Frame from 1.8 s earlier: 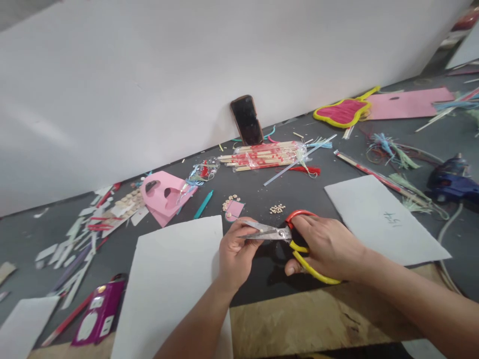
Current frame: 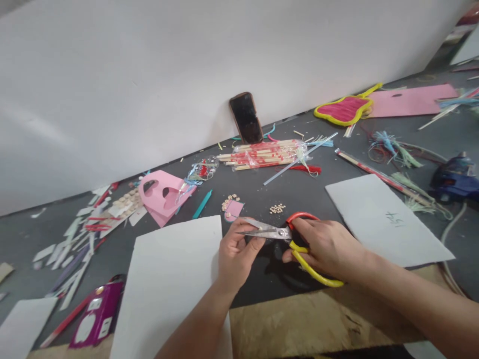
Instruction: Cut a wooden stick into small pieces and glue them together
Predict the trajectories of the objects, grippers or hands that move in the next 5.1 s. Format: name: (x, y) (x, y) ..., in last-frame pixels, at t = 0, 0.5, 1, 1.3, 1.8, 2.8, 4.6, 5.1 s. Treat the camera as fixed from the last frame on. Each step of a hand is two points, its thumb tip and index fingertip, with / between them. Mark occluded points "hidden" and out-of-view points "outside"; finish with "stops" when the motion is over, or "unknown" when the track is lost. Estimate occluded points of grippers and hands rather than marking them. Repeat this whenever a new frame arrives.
left hand: (264, 234)/(262, 233) (261, 234)/(263, 237) (262, 234)/(263, 236) (260, 233)/(262, 235) (264, 235)/(262, 236) (263, 229)/(267, 233) (221, 217)/(226, 220) (222, 215)/(226, 218)
right hand: (282, 255)/(295, 235) (283, 270)/(294, 235) (283, 254)/(297, 237) (282, 254)/(296, 237) (282, 270)/(295, 234) (285, 239)/(300, 230) (235, 170)/(236, 160) unknown

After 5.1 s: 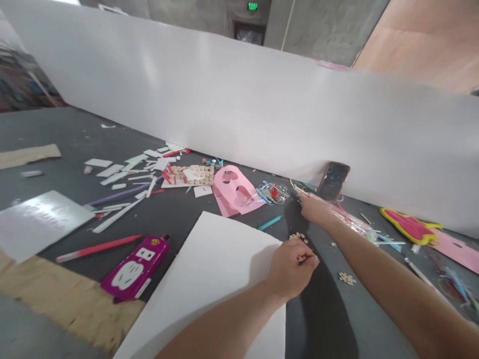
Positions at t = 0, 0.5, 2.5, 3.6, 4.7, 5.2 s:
scissors with red and yellow handles: hidden hidden (403, 307) (468, 323) (361, 314) (363, 314)
small piece of wooden stick: hidden hidden (358, 303) (356, 296) (341, 285) (339, 286)
left hand: (315, 258)/(319, 264) (315, 259)/(320, 266) (362, 307)/(355, 307) (363, 300)/(352, 299) (349, 286)/(338, 290) (344, 287)/(337, 293)

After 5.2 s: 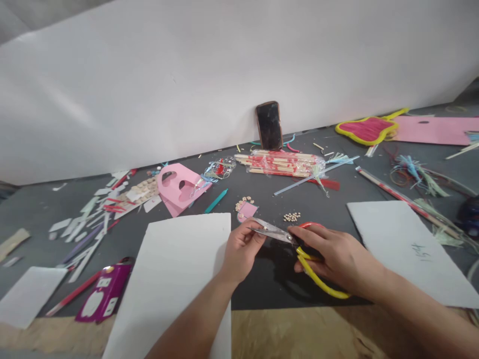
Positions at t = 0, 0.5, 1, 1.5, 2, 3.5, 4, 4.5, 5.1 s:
small piece of wooden stick: (264, 230) (263, 231) (266, 231) (264, 234) (266, 237) (270, 237) (269, 240) stops
left hand: (265, 230)/(266, 236) (267, 230)/(267, 237) (267, 233)/(269, 238) (269, 232)/(267, 238) (269, 236)/(269, 242) (274, 239)/(274, 240) (274, 241)/(273, 245) stops
right hand: (297, 257)/(290, 229) (291, 271)/(286, 232) (296, 262)/(289, 234) (294, 261)/(290, 233) (291, 273)/(289, 236) (294, 264)/(293, 241) (290, 286)/(288, 237) (294, 266)/(292, 243) (289, 281)/(288, 238)

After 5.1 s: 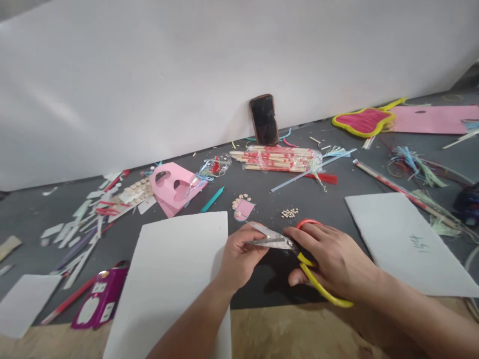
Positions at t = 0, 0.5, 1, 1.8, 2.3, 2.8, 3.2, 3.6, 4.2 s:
right hand: (287, 279)/(286, 235) (291, 264)/(291, 240) (289, 271)/(286, 233) (288, 282)/(285, 234) (292, 264)/(291, 241) (289, 288)/(286, 235) (292, 273)/(289, 238) (290, 282)/(285, 237) (290, 286)/(285, 235)

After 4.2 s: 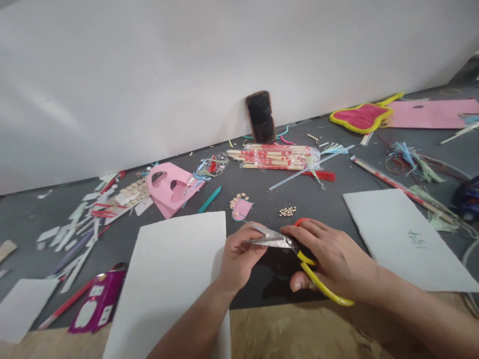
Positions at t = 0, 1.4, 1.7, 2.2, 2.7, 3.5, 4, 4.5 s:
left hand: (266, 243)/(268, 240) (267, 242)/(270, 243) (268, 241)/(271, 244) (271, 239)/(271, 244) (274, 243)/(273, 248) (269, 244)/(269, 246) (274, 241)/(274, 244) (271, 241)/(271, 247)
right hand: (289, 285)/(283, 234) (288, 272)/(284, 234) (289, 269)/(286, 235) (287, 269)/(287, 235) (291, 268)/(286, 235) (285, 277)/(284, 230) (290, 262)/(289, 240) (285, 274)/(285, 232)

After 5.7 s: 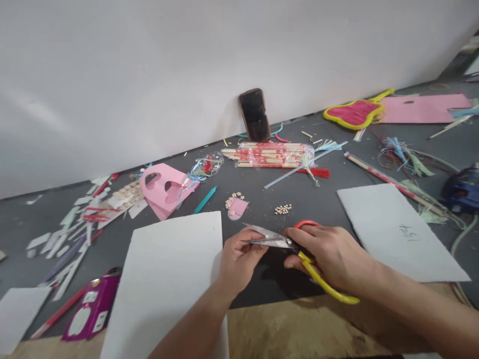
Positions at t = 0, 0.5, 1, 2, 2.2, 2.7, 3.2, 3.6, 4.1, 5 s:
right hand: (286, 260)/(287, 239) (282, 275)/(281, 230) (285, 258)/(286, 238) (282, 277)/(280, 232) (284, 266)/(282, 233) (282, 266)/(282, 233) (284, 269)/(282, 233) (284, 261)/(285, 241) (282, 283)/(280, 231) (282, 279)/(280, 230)

